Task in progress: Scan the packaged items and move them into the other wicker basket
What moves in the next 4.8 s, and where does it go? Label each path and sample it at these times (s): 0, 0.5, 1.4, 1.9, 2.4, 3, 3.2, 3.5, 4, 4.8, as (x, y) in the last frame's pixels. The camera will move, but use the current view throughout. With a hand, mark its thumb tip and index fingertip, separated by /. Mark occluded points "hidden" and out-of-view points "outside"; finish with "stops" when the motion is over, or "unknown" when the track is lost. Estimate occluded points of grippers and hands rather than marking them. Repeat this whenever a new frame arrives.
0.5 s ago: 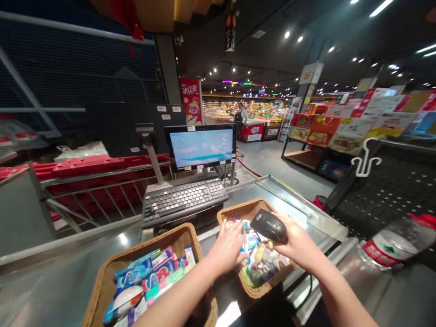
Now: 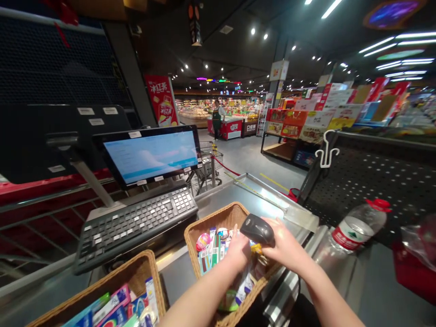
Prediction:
black barcode scanner: (258, 231) (255, 225) (200, 250) (190, 260) (178, 273) (140, 306) (131, 315) (148, 306) (243, 235) (262, 222)
yellow candy pack: hidden (238, 235) (174, 219) (162, 223) (155, 235) (132, 291) (139, 290) stops
right hand: (265, 247)/(253, 226) (259, 240)/(250, 220) (216, 269)/(196, 253) (207, 278)/(184, 260) (198, 292)/(173, 275) (160, 326)/(139, 306) outside/(127, 319) outside/(147, 316) (248, 254)/(239, 230) (270, 237)/(260, 217)

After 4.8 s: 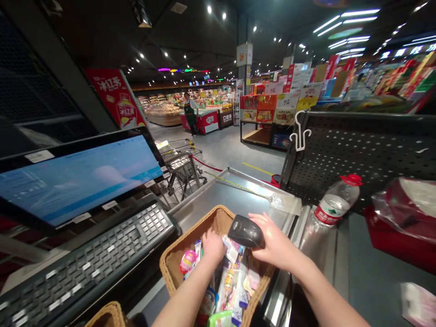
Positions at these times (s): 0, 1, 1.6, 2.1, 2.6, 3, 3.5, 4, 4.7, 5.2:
black barcode scanner: (246, 233) (218, 254) outside outside outside outside outside (217, 278) (233, 246) (236, 244)
flat white and red box: (230, 247) (169, 268) outside outside outside outside stops
left hand: (225, 247)/(221, 240) (151, 265)/(153, 272) outside outside outside outside outside (176, 298)/(180, 286) (206, 255)/(211, 250) unknown
right hand: (256, 250)/(243, 227) (229, 277)/(217, 247) outside outside outside outside outside (225, 303)/(210, 268) (242, 266)/(229, 241) (243, 263)/(231, 236)

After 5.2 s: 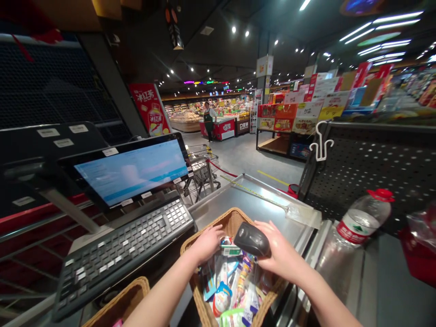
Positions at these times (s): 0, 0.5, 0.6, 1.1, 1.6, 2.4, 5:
black barcode scanner: (252, 240) (240, 241) (234, 243) (176, 273) (143, 315) outside (244, 247)
green gum pack: hidden (209, 234) (203, 234) (168, 242) (145, 258) (128, 287) outside
right hand: (258, 258)/(248, 232) (247, 261)/(236, 232) (242, 264)/(231, 236) (193, 294)/(173, 273) outside/(142, 321) outside (253, 267)/(241, 239)

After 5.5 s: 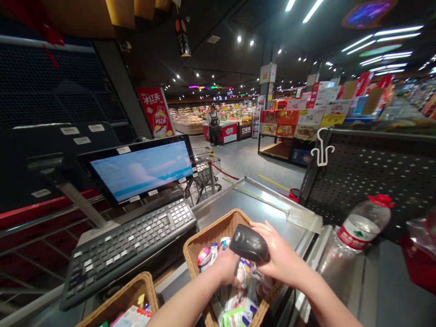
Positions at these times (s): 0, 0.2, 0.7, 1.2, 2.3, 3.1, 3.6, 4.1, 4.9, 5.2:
black barcode scanner: (249, 243) (252, 242) (248, 238) (219, 251) outside outside (182, 315) (257, 255) (265, 238) (263, 235)
egg-shaped chocolate: (221, 238) (219, 236) (214, 231) (175, 244) outside outside hidden hidden hidden hidden
white and purple snack stick: hidden hidden hidden hidden hidden hidden hidden hidden (234, 253) (228, 240)
left hand: (241, 291)/(245, 250) (243, 286)/(249, 245) (212, 243)/(215, 222) (177, 252)/(179, 231) (90, 325)/(86, 296) outside outside (250, 310)/(249, 296) (231, 260)/(235, 263) (215, 244)/(220, 248)
right hand: (257, 263)/(246, 238) (258, 261)/(247, 239) (254, 255)/(245, 230) (235, 272)/(212, 245) outside outside outside/(177, 319) (272, 276)/(251, 250) (277, 256)/(261, 234) (274, 252)/(259, 229)

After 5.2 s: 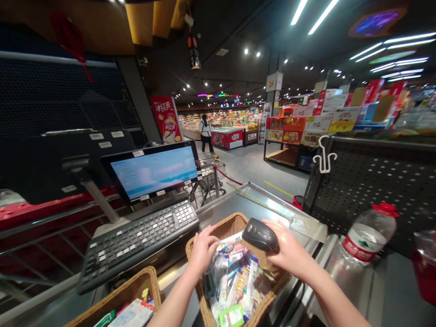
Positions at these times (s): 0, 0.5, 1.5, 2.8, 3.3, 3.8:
black barcode scanner: (260, 236) (226, 234) (170, 278) (175, 289) (246, 248) (255, 237)
white and purple snack stick: (228, 241) (184, 229) (124, 268) outside stops
white and purple snack stick: (251, 281) hidden hidden hidden hidden (236, 262)
left hand: (216, 244)/(220, 248) (160, 239)/(166, 244) (79, 294)/(92, 298) outside (245, 286)/(247, 275) (252, 274)/(257, 265)
right hand: (270, 252)/(256, 230) (235, 253)/(222, 233) (188, 299)/(163, 279) (192, 307)/(169, 288) (254, 265)/(242, 246) (263, 253)/(252, 234)

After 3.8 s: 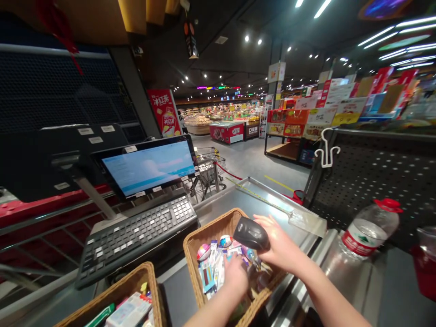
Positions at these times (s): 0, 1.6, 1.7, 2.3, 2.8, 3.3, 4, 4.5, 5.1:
black barcode scanner: (251, 234) hidden (181, 248) (138, 303) outside (188, 288) (252, 240) (251, 235) (224, 241)
white and purple snack stick: (233, 257) (140, 233) (139, 235) (99, 296) outside hidden hidden hidden hidden
left hand: (249, 269)/(254, 261) (118, 250)/(122, 260) (117, 251)/(120, 261) (65, 323)/outside outside (148, 305)/(154, 295) (229, 255)/(235, 254) unknown

